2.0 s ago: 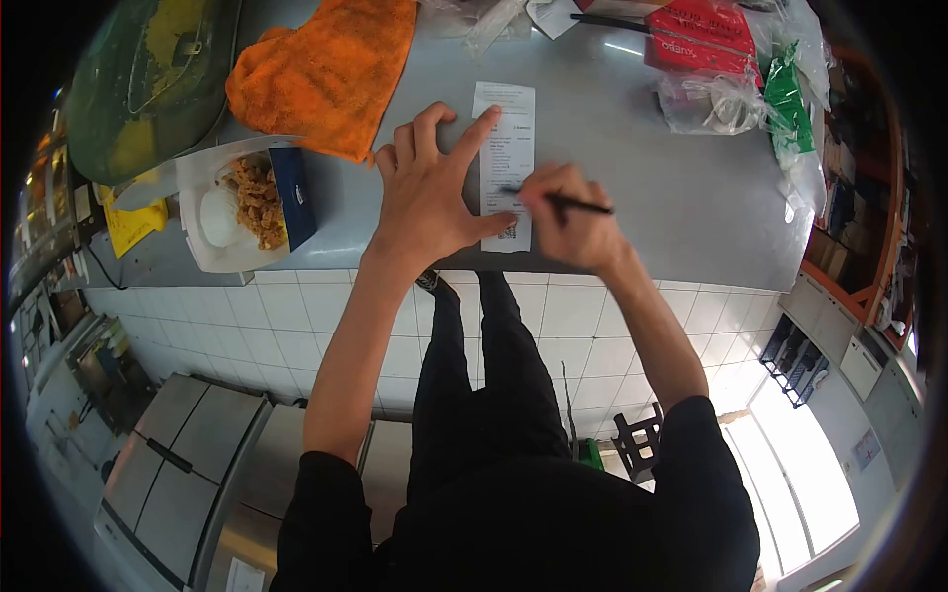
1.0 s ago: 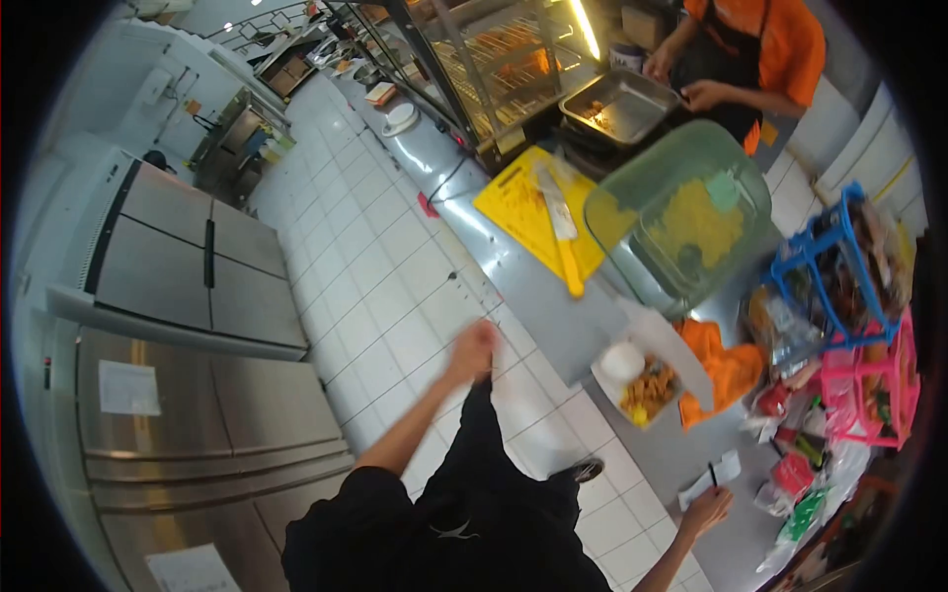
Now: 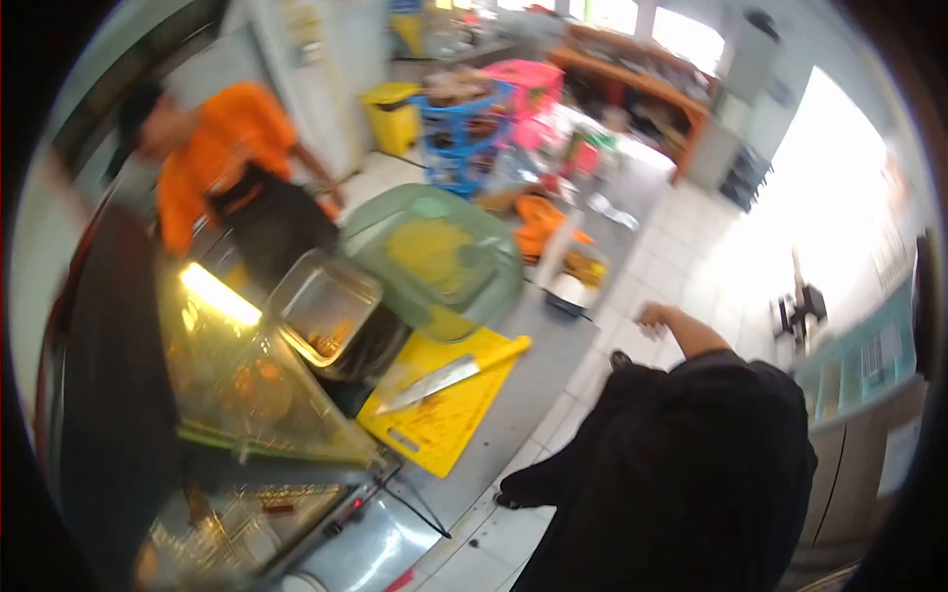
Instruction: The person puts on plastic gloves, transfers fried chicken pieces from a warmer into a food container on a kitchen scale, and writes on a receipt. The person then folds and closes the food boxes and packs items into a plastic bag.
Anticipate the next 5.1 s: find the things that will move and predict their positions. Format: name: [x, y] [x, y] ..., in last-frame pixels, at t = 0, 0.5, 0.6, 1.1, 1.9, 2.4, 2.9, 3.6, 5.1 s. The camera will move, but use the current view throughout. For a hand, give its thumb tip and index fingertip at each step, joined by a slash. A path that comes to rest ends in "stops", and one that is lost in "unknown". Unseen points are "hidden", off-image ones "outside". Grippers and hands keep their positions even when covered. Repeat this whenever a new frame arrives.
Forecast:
orange and blue katsu meal box: [573, 278] [573, 278] [573, 278] [573, 278] [573, 278] [573, 278] [576, 280] [573, 294] [572, 309]
small white box with yellow lettering: [439, 472] [643, 203] [621, 201] [602, 220] stops
clear plastic bag: hidden hidden hidden hidden [562, 115] [613, 136] [620, 146] stops
left hand: [271, 573]/[241, 579] [652, 229]/[615, 219] [634, 214]/[604, 211] [634, 111]/[634, 118] [574, 119]/[559, 111] [621, 104]/[625, 110] [561, 271]/[546, 275] [563, 286]/[552, 287] [579, 285]/[566, 306]
right hand: [634, 318]/[638, 320] [654, 209]/[647, 215] [650, 184]/[645, 190] [609, 109]/[606, 112] [573, 94]/[572, 95] [624, 133]/[620, 133] [603, 205]/[583, 201] [591, 222]/[581, 221] [589, 254]/[584, 246]

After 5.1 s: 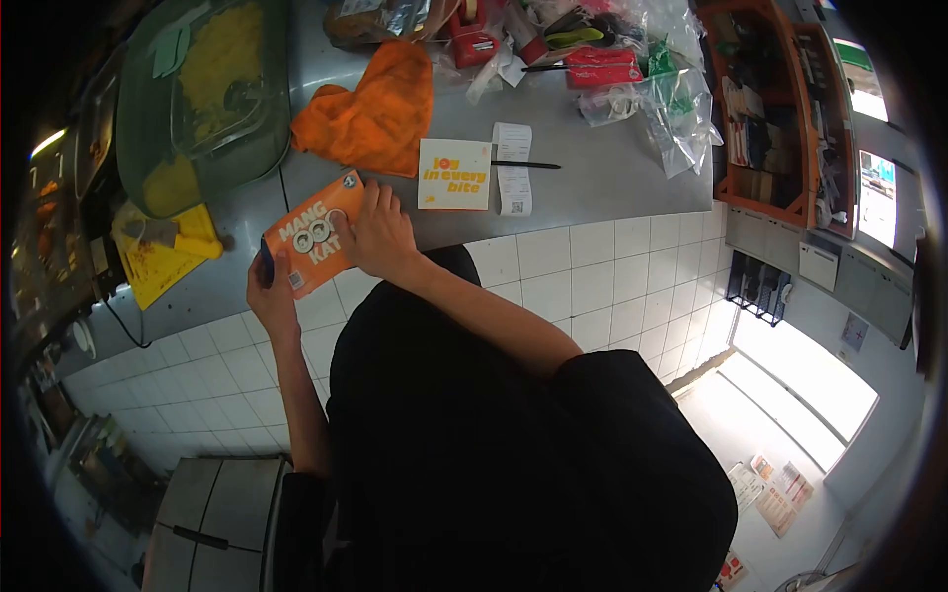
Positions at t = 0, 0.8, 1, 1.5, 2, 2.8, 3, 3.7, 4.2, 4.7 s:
orange and blue katsu meal box: [314, 234] [323, 236] [327, 245] [318, 231] [328, 241] [332, 245] [329, 246] [333, 240] [495, 192] [459, 193]
left hand: [275, 251]/[266, 249] [325, 272]/[294, 218] [332, 286]/[310, 210] [306, 269]/[301, 209] [334, 277]/[300, 228] [330, 286]/[303, 232] [336, 274]/[316, 227] [333, 272]/[323, 226] [463, 222]/[484, 171] [425, 188]/[414, 177]
right hand: [337, 219]/[372, 188] [349, 266]/[326, 211] [359, 266]/[321, 214] [334, 257]/[317, 219] [356, 282]/[337, 224] [365, 269]/[328, 223] [356, 262]/[323, 229] [367, 265]/[332, 239] [514, 226]/[522, 191] [511, 175]/[511, 165]

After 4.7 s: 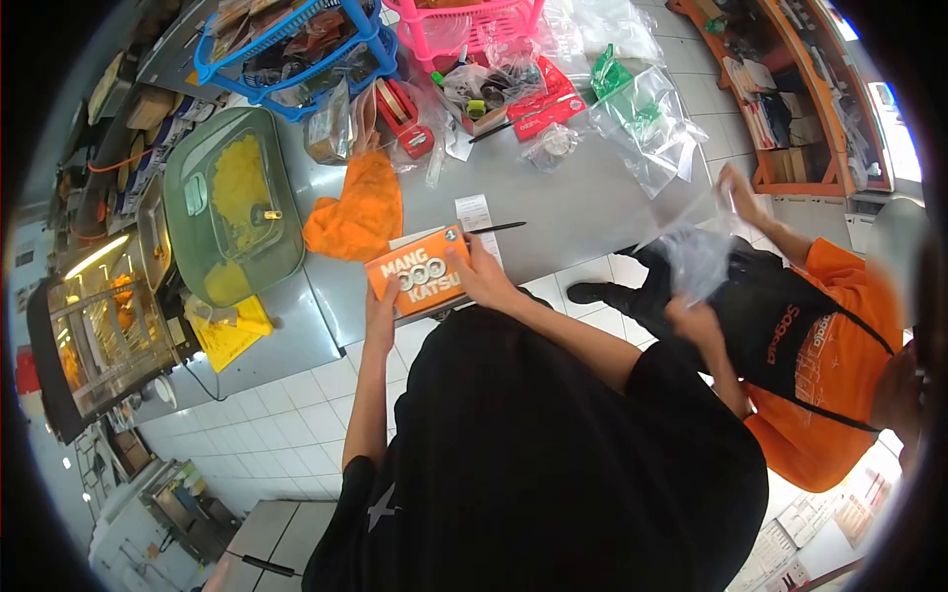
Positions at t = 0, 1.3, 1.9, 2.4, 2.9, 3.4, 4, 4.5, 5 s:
black pen: [498, 228] [498, 228] [498, 228] [498, 228] [498, 228] [498, 228] [498, 228] [485, 233] [497, 202]
orange and blue katsu meal box: [419, 272] [390, 304] [407, 292] [416, 287] [610, 254] [649, 243] [618, 200] [625, 223] [625, 223]
small white box with yellow lettering: [412, 237] [370, 299] [375, 299] [391, 308] [625, 286] [671, 239] [623, 215] [640, 229] [640, 229]
left hand: [391, 273]/[391, 263] [336, 297]/[355, 286] [357, 294]/[351, 281] [374, 313]/[356, 296] [607, 308]/[569, 247] [569, 279]/[572, 260] [448, 292]/[449, 286] [457, 258]/[443, 240] [478, 266]/[460, 233]
right hand: [450, 250]/[465, 236] [392, 328]/[347, 291] [479, 240]/[488, 220] [413, 308]/[439, 263] [647, 288]/[643, 264] [684, 225]/[671, 221] [634, 199]/[634, 192] [501, 239]/[500, 218] [495, 221]/[504, 214]

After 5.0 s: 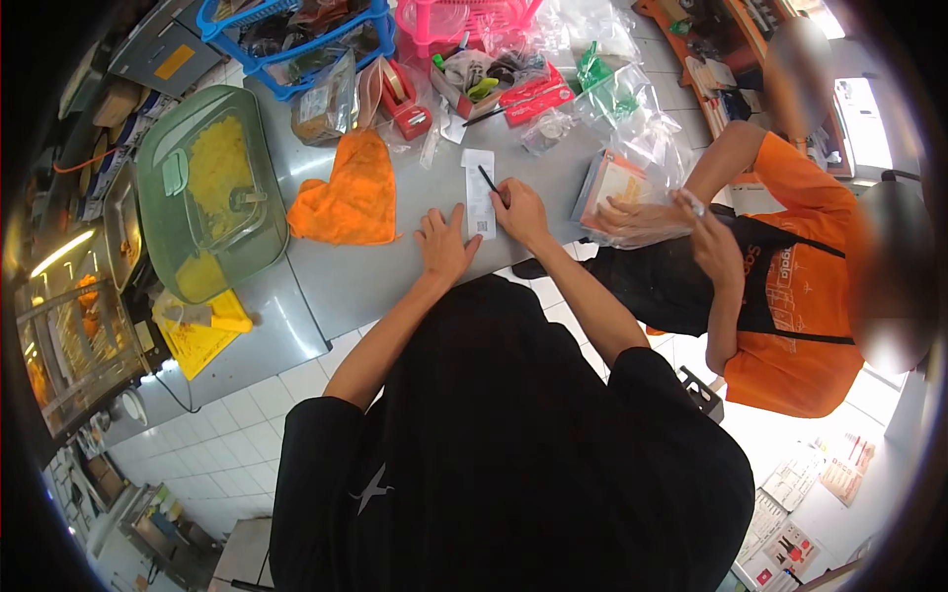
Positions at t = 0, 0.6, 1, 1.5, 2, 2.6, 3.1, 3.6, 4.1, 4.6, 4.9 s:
black pen: [489, 182] [495, 185] [512, 192] stops
white paper receipt: [478, 194] [482, 191] [555, 219] [690, 179] [637, 226] hidden hidden [632, 213] stops
green and clear plastic packet: [603, 80] [603, 80] [603, 80] [603, 80] [603, 80] [600, 73] [574, 62] [482, 210] [432, 247] [404, 264] [407, 260]
left hand: [476, 241]/[459, 209] [476, 226]/[478, 190] [506, 279]/[517, 236] [450, 233]/[456, 202] [438, 219]/[444, 199] [438, 221]/[442, 209] [433, 205]/[438, 198] [487, 156]/[494, 157] [426, 216]/[418, 190] [405, 222]/[401, 203] [388, 207]/[389, 198]
right hand: [492, 198]/[500, 190] [489, 199]/[498, 201] [564, 171]/[556, 167] [701, 170]/[705, 167] [639, 194]/[646, 193] [585, 66]/[594, 71] [570, 70]/[580, 69] [511, 251]/[509, 235] [436, 173]/[438, 175] [450, 171]/[446, 173] [437, 224]/[443, 207]

